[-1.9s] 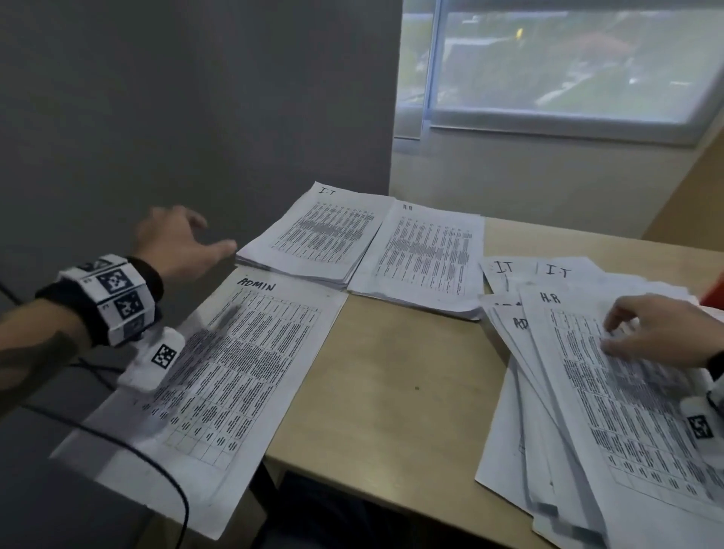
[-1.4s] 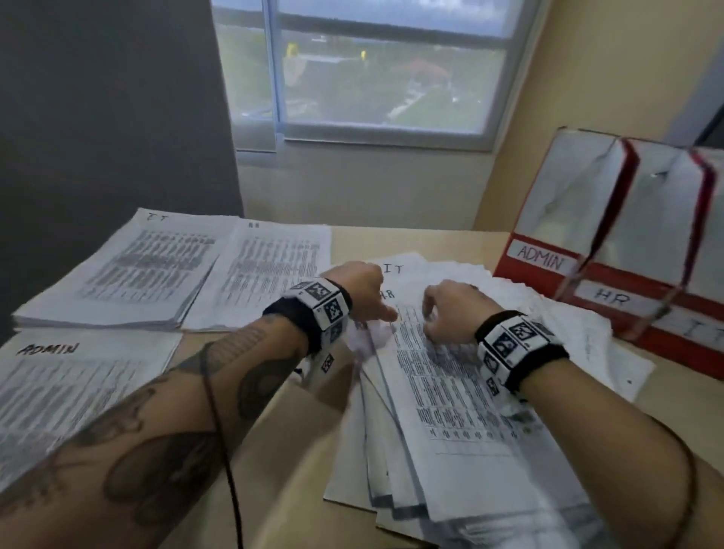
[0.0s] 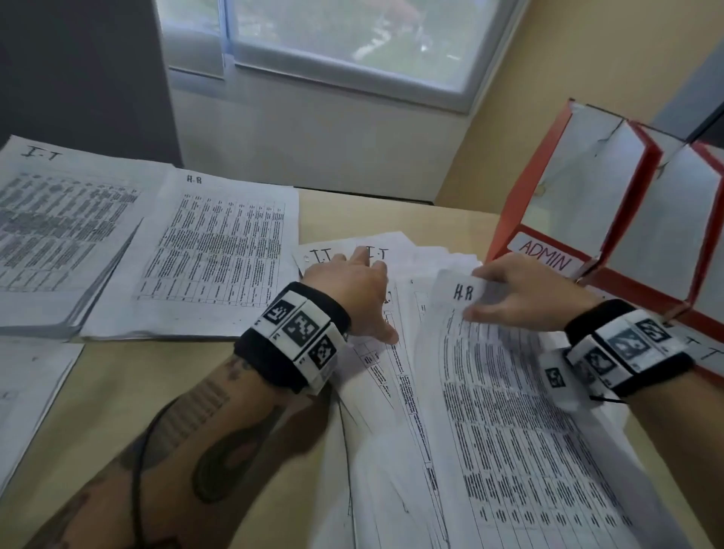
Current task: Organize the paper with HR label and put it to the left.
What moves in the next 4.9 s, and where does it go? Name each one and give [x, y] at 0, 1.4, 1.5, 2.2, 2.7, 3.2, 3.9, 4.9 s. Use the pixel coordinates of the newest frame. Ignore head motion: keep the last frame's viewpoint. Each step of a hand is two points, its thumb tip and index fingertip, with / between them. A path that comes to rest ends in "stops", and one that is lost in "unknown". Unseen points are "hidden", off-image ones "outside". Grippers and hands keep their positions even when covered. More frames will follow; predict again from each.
bunch of HR-labelled sheets: [526, 436] [509, 421] [512, 426] [500, 438] [496, 438] [507, 447] [501, 450] [534, 460]
left hand: [399, 341]/[380, 283] [442, 304]/[415, 292] [441, 302]/[412, 293] [410, 291]/[416, 286] [419, 292]/[421, 285] [403, 287]/[398, 288] [430, 295]/[426, 283] [455, 293]/[436, 289]
right hand: [461, 315]/[462, 308] [495, 296]/[503, 291] [499, 303]/[503, 296] [450, 313]/[454, 312] [441, 305]/[439, 299] [488, 327]/[486, 311] [480, 341]/[486, 326] [623, 378]/[617, 374]

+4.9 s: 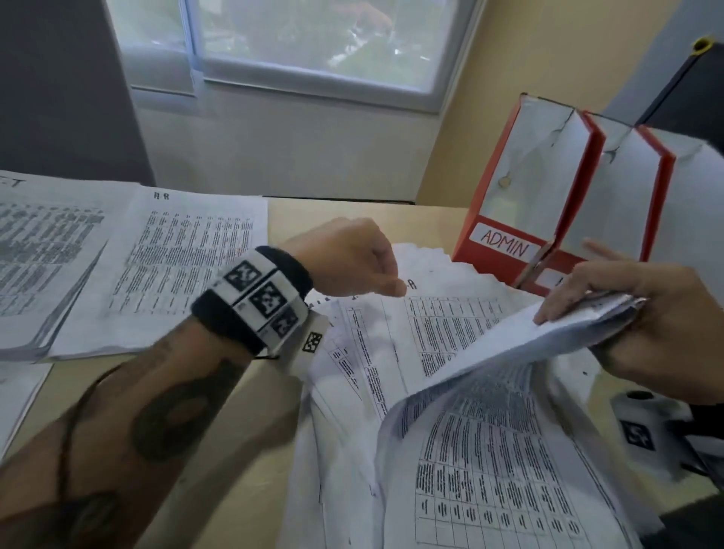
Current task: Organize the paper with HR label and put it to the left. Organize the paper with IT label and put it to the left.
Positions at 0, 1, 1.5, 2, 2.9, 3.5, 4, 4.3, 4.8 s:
bunch of HR-labelled sheets: [492, 436] [531, 428] [549, 442] [599, 148] [515, 195] [237, 146] [196, 247] [205, 237] [214, 253]
left hand: [411, 285]/[394, 282] [538, 281]/[528, 293] [549, 415]/[533, 366] [548, 83]/[523, 87] [453, 224]/[434, 213] [181, 144]/[163, 155] [151, 256]/[119, 251] [165, 246]/[137, 237] [172, 266]/[143, 253]
right hand: [563, 350]/[553, 346] [549, 316]/[538, 307] [636, 312]/[634, 318] [676, 156]/[649, 173] [543, 250]/[551, 224] [426, 363]/[422, 337] [419, 368]/[421, 345] [418, 368]/[420, 346] [401, 345]/[402, 322]

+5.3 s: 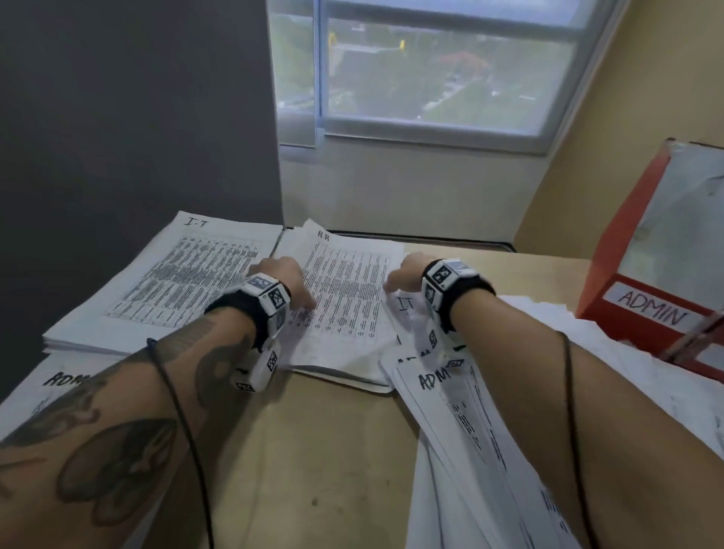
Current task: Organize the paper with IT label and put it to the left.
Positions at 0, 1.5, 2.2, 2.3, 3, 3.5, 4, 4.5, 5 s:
bunch of HR-labelled sheets: [343, 297] [352, 147] [338, 175] [336, 174] [319, 252] [344, 301] [357, 309] stops
IT-labelled printed sheet: [409, 314] [409, 314] [409, 314] [409, 314] [422, 312] [425, 307] [413, 318] hidden hidden
left hand: [320, 304]/[295, 297] [322, 158]/[305, 151] [328, 187]/[304, 187] [328, 186]/[301, 192] [295, 238]/[267, 230] [309, 288]/[284, 257] [374, 263]/[351, 252] [500, 408]/[474, 316] [504, 310]/[499, 312]
right hand: [387, 284]/[404, 278] [393, 172]/[416, 153] [390, 209]/[405, 193] [386, 220]/[401, 202] [444, 304]/[438, 306] [454, 294]/[440, 280] [471, 303]/[466, 289] [551, 430]/[533, 319] [542, 412]/[530, 301]

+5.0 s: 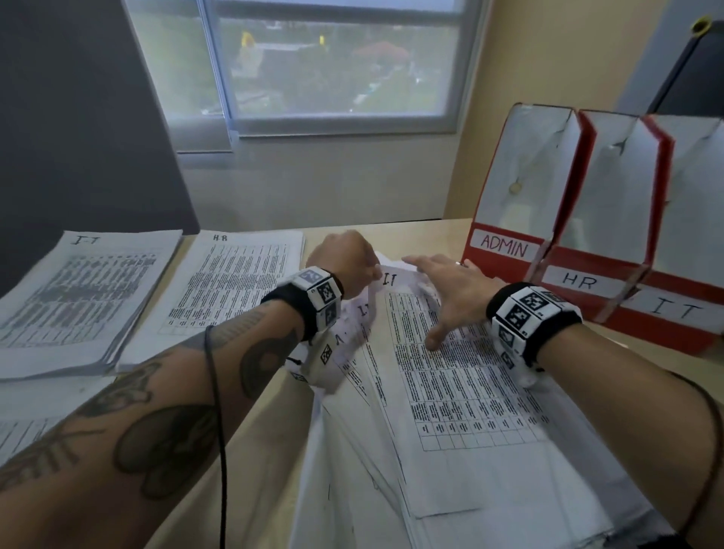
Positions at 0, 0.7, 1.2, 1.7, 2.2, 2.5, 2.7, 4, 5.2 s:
bunch of IT-labelled sheets: [458, 379] [519, 407] [484, 408] [498, 405] [490, 403] [487, 401] [484, 400] [466, 403] [471, 401]
left hand: [383, 269]/[378, 272] [376, 313]/[373, 306] [388, 281]/[389, 285] [379, 341]/[363, 312] [355, 298]/[356, 300] [376, 277]/[381, 281] [403, 286]/[417, 277] [399, 275]/[409, 281] [415, 286]/[407, 283]
right hand: [420, 349]/[407, 258] [489, 304]/[479, 292] [414, 305]/[409, 303] [488, 323]/[482, 314] [456, 316]/[455, 306] [436, 306]/[435, 293] [437, 305]/[437, 300] [425, 304]/[429, 300] [433, 306]/[433, 305]

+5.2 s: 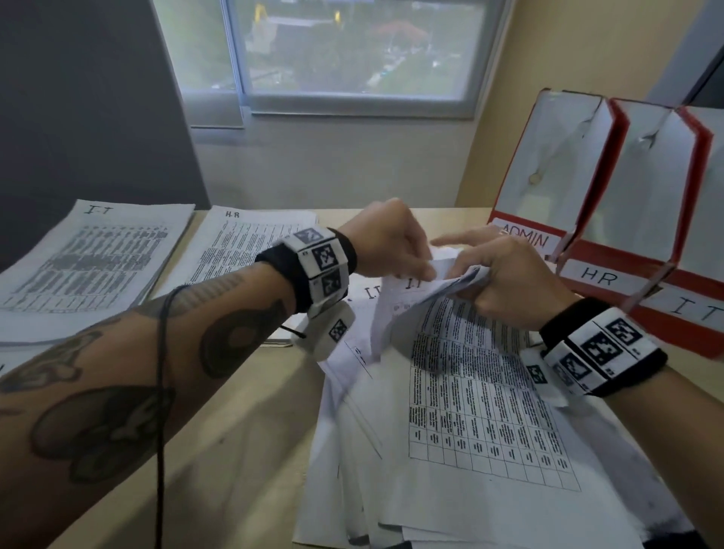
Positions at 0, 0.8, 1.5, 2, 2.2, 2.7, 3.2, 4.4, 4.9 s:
bunch of IT-labelled sheets: [481, 391] [481, 401] [489, 404] [486, 402] [487, 404] [490, 409] [493, 410] [494, 235] [499, 187]
left hand: [433, 272]/[425, 269] [391, 283]/[386, 280] [373, 323]/[348, 308] [356, 283]/[357, 287] [375, 287]/[383, 282] [407, 290]/[412, 272] [407, 289]/[418, 252] [456, 209]/[425, 209] [460, 206]/[439, 199]
right hand: [450, 293]/[451, 293] [476, 304]/[482, 304] [484, 304]/[473, 271] [478, 309]/[487, 310] [473, 305]/[471, 305] [443, 314]/[443, 307] [434, 318]/[443, 307] [554, 150]/[616, 98] [565, 187]/[592, 169]

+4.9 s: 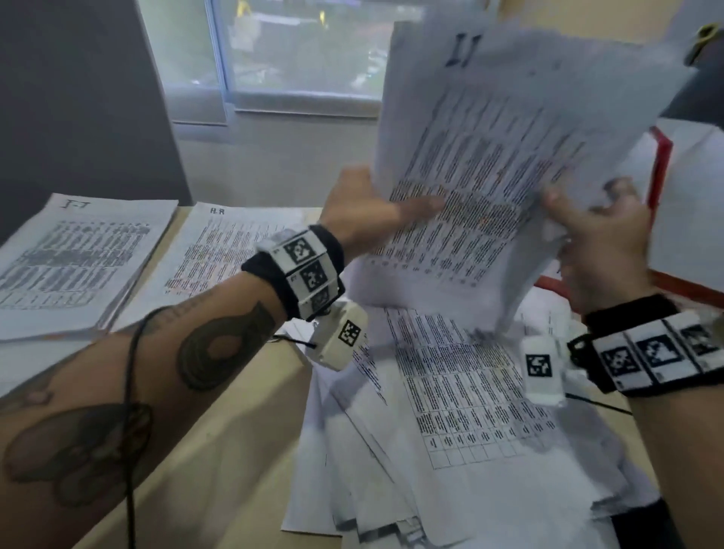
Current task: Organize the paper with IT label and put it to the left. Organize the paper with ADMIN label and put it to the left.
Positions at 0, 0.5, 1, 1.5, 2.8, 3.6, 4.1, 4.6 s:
bunch of IT-labelled sheets: [481, 187] [480, 188] [483, 174] [416, 155] [65, 248] [62, 257] stops
IT-labelled printed sheet: [464, 379] [464, 379] [464, 379] [464, 379] [464, 379] [464, 379] [471, 376] [459, 264]
left hand: [444, 204]/[424, 197] [426, 202]/[411, 195] [435, 193]/[423, 185] [372, 139]/[365, 150] [24, 228]/[16, 238] [34, 214]/outside [341, 271]/[330, 262] [409, 281]/[393, 286]
right hand: [541, 187]/[565, 171] [529, 206]/[529, 195] [538, 191]/[534, 183] [474, 164]/[476, 149] [408, 328]/[385, 279] [405, 329]/[384, 286] [457, 290]/[439, 289] [493, 175]/[516, 150]

